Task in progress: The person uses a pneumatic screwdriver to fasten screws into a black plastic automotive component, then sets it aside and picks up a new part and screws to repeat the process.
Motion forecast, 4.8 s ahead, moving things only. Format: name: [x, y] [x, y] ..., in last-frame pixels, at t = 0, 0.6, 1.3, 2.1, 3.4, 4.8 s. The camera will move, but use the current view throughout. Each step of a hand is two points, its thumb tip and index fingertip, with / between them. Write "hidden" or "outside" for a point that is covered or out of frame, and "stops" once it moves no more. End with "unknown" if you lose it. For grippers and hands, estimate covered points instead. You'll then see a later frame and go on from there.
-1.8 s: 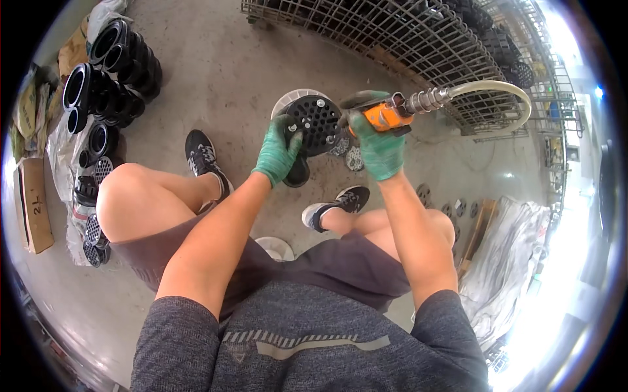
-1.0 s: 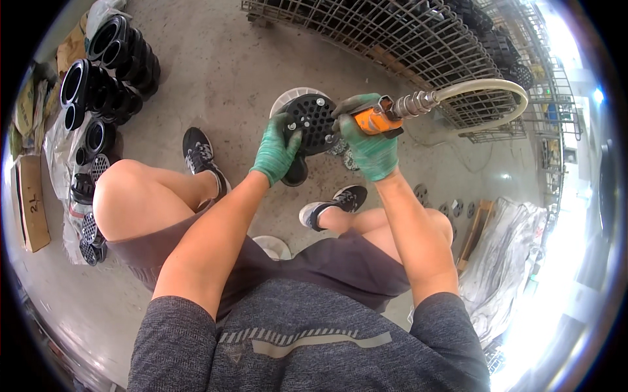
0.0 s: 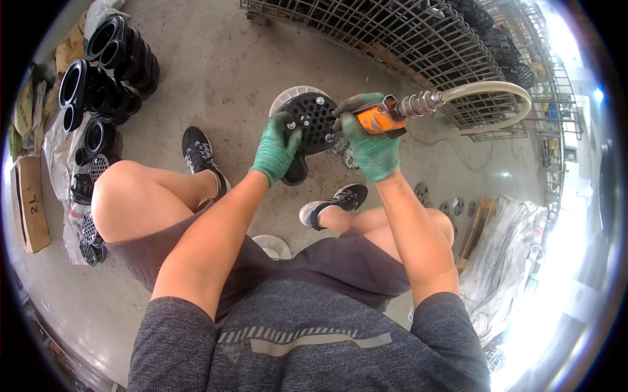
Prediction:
left hand: [296, 133]/[289, 115] [297, 133]/[289, 115] [298, 135]/[290, 116] [329, 147]/[327, 127] stops

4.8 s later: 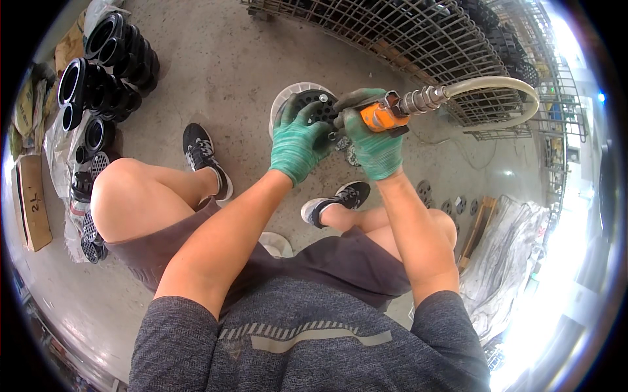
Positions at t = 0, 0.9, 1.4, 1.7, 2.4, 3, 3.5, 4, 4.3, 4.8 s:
orange pneumatic screwdriver: [384, 115] [382, 112] [380, 116] [411, 105] [394, 72] [388, 67] [381, 67] [360, 90] [361, 95] [342, 103]
black plastic housing with perforated cover: [314, 117] [314, 115] [314, 115] [318, 115] [319, 116] [319, 117] [320, 119] [307, 125] [305, 125] [301, 127]
left hand: [329, 143]/[330, 123] [330, 142]/[330, 126] [328, 142]/[329, 117] [330, 140]/[326, 124] [329, 136]/[322, 125] [329, 139]/[322, 129] [325, 138]/[319, 111] [308, 129]/[290, 100] [310, 131]/[290, 100] [313, 131]/[292, 99]
right hand: [345, 111]/[350, 101] [343, 112]/[347, 98] [342, 112]/[348, 98] [372, 96]/[378, 80] [355, 62]/[366, 51] [352, 57]/[361, 48] [345, 59]/[350, 51] [319, 87]/[327, 71] [321, 86]/[324, 76] [303, 98]/[308, 81]

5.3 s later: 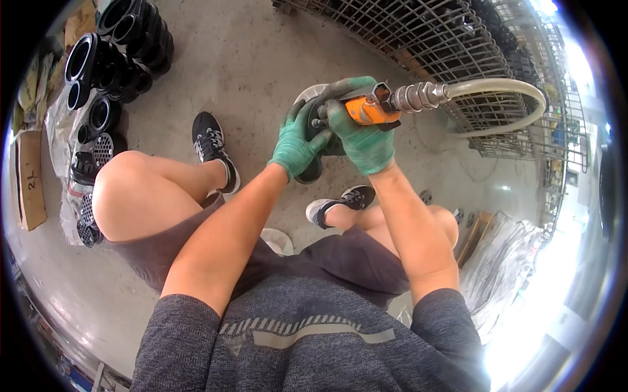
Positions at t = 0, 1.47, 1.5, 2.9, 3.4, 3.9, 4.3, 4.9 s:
orange pneumatic screwdriver: [371, 109] [384, 200] stops
black plastic housing with perforated cover: [318, 127] [341, 128] [339, 128] [75, 139] [112, 107] [94, 109] stops
left hand: [330, 136]/[313, 101] [313, 160]/[301, 153] [312, 158]/[301, 153] [81, 150]/[83, 153] [102, 124]/[103, 123] [118, 146]/[120, 142] [287, 65]/[333, 34] [368, 131]/[378, 111]
right hand: [329, 107]/[334, 91] [372, 193]/[375, 192] [373, 193]/[375, 192] [422, 105]/[422, 92] [441, 133]/[441, 123] [408, 122]/[408, 111] [408, 111]/[409, 97] [418, 70]/[421, 56]

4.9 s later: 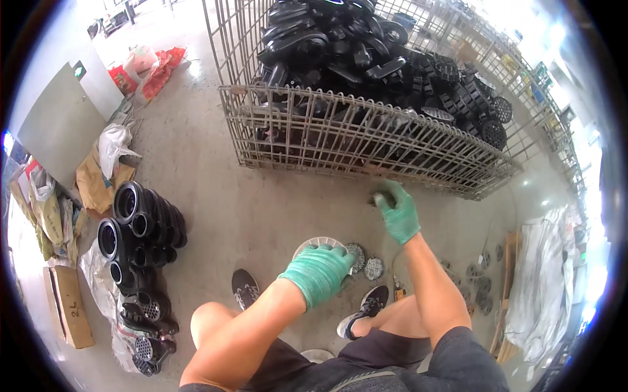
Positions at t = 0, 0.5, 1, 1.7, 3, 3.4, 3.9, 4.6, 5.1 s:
black plastic housing with open center: hidden [292, 46] [288, 46] [353, 14] [322, 297] [334, 267] [325, 268] stops
left hand: [347, 277]/[352, 255] [352, 254]/[353, 241] [342, 252]/[345, 233] [344, 255]/[343, 244] [340, 278]/[332, 267] [327, 250]/[318, 230] [327, 251]/[321, 226] [325, 259]/[319, 237] [316, 272]/[315, 251]
right hand: [376, 198]/[374, 182] [317, 48]/[316, 34] [310, 49]/[297, 35] [360, 52]/[375, 22] [320, 324]/[316, 299] [314, 301]/[331, 288] [306, 300]/[332, 287] [304, 300]/[325, 282] [338, 280]/[340, 277]

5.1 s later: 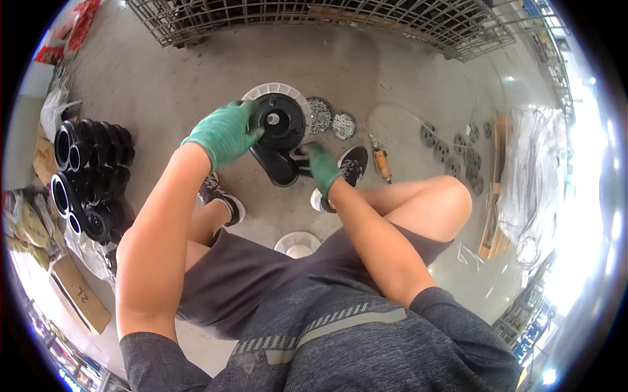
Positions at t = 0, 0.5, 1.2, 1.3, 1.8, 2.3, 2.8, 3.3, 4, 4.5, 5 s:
black plastic housing with open center: [276, 129] [260, 132] [255, 135] [255, 136] [258, 134] [258, 132] [261, 131] [252, 114] stops
handful of small silver screws: hidden hidden hidden hidden hidden [330, 119] [337, 102] [290, 142] [305, 124] [298, 105] [266, 100]
left hand: [259, 131]/[255, 108] [242, 160]/[255, 130] [233, 153]/[237, 133] [231, 151]/[234, 136] [235, 149]/[238, 137] [236, 143]/[240, 132] [243, 142]/[245, 132] [261, 99]/[298, 117] [303, 129]/[305, 105] [295, 110]/[297, 109] [257, 91]/[273, 110]
right hand: [298, 143]/[302, 141] [293, 124]/[275, 124] [314, 129]/[315, 119] [308, 128]/[308, 119] [324, 120]/[323, 115] [332, 117]/[327, 115] [346, 96]/[330, 94] [299, 139]/[274, 122] [295, 104]/[309, 121] [331, 88]/[332, 90] [336, 137]/[340, 125]

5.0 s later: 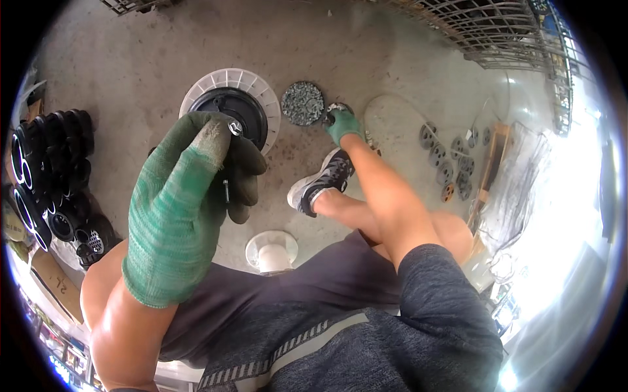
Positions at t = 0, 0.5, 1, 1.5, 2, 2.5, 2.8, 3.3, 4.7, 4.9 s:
handful of small silver screws: [234, 129] [240, 129] [246, 127] [259, 127] [267, 188] [258, 175] [269, 170] [276, 188] [261, 174] [263, 176]
small silver washers: hidden hidden hidden [332, 114] [274, 206] [275, 149] [274, 165] [275, 180] [268, 166] hidden
left hand: [216, 119]/[246, 141] [222, 111]/[246, 136] [229, 114]/[250, 129] [237, 122]/[260, 136] [258, 144]/[286, 153] [245, 170]/[263, 177] [255, 180]/[260, 172] [263, 196]/[269, 176] [256, 184]/[260, 167] [259, 190]/[262, 168]
right hand: [326, 124]/[332, 110] [324, 128]/[328, 115] [309, 114]/[308, 110] [328, 110]/[327, 111] [291, 214]/[283, 183] [292, 151]/[289, 130] [287, 157]/[273, 150] [291, 183]/[275, 164] [281, 160]/[273, 143] [278, 162]/[272, 151]

